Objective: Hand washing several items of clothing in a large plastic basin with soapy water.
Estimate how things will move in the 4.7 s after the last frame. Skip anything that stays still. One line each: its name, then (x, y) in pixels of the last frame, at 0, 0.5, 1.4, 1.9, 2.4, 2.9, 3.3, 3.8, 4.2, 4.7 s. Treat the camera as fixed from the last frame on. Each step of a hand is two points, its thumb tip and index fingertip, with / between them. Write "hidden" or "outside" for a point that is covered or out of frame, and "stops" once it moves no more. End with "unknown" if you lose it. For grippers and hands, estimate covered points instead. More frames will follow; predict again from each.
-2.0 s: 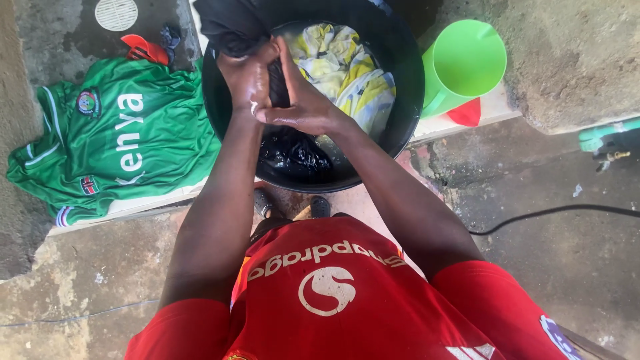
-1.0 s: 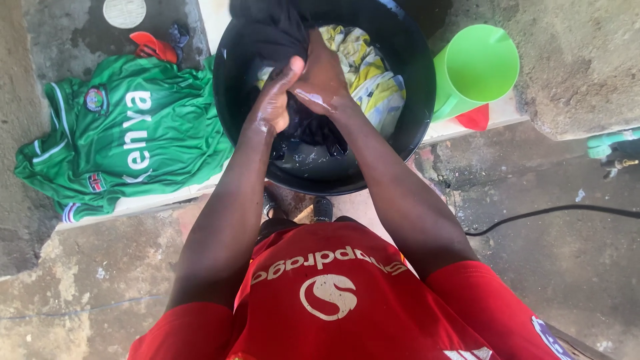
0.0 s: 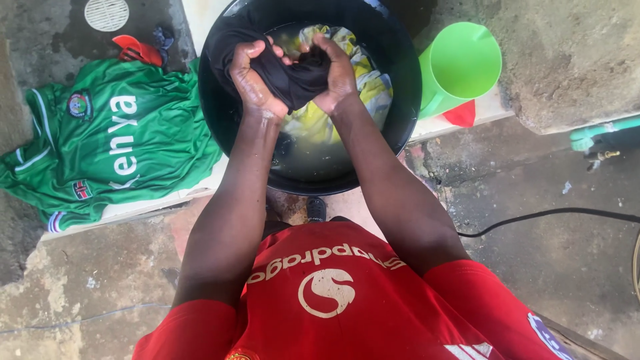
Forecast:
black garment: (275, 68) (260, 57) (214, 61) (231, 48) (237, 46) (254, 67) (233, 78) (244, 77) (257, 81) (231, 69)
left hand: (254, 44)/(263, 42) (262, 48)/(287, 38) (266, 32)/(267, 31) (284, 55)/(281, 54) (289, 38)/(285, 45) (217, 57)/(228, 61) (160, 71)/(163, 63) (230, 81)/(159, 65) (242, 85)/(214, 69) (121, 56)/(73, 48)
right hand: (320, 33)/(307, 43) (284, 30)/(281, 10) (267, 86)/(280, 31) (274, 107)/(279, 69) (282, 74)/(281, 48) (297, 7)/(299, 13) outside/(297, 9) (272, 3)/(290, 22) (282, 3)/(295, 19) (260, 15)/(276, 7)

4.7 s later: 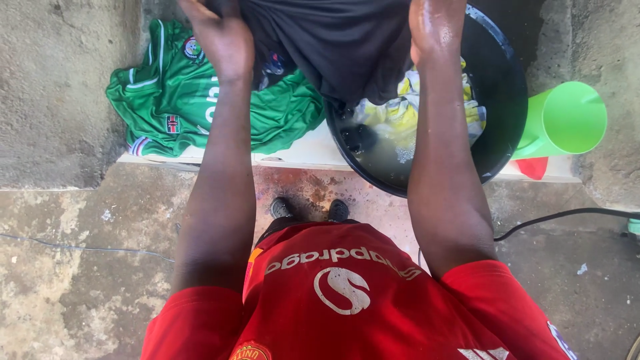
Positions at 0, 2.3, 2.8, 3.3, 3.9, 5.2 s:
black garment: (325, 42) (267, 22) (257, 87) (264, 87) (265, 90) (269, 113)
right hand: (375, 0)/outside outside (314, 143)/(315, 137) (273, 139)/(278, 107) (260, 156)/(264, 145) (275, 55)/(279, 43)

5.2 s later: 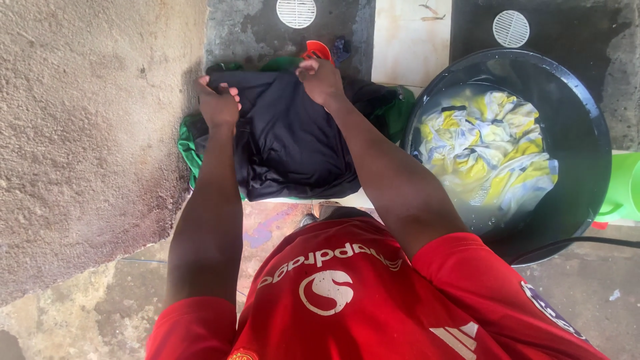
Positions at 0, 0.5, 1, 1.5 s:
black garment: (292, 130) (292, 116) (292, 106) (290, 98)
left hand: (229, 88)/(213, 79) (296, 124)/(293, 128) (316, 127)/(309, 115) (341, 89)/(344, 85)
right hand: (297, 78)/(302, 68) (312, 121)/(318, 112) (332, 135)/(354, 107) (350, 92)/(347, 82)

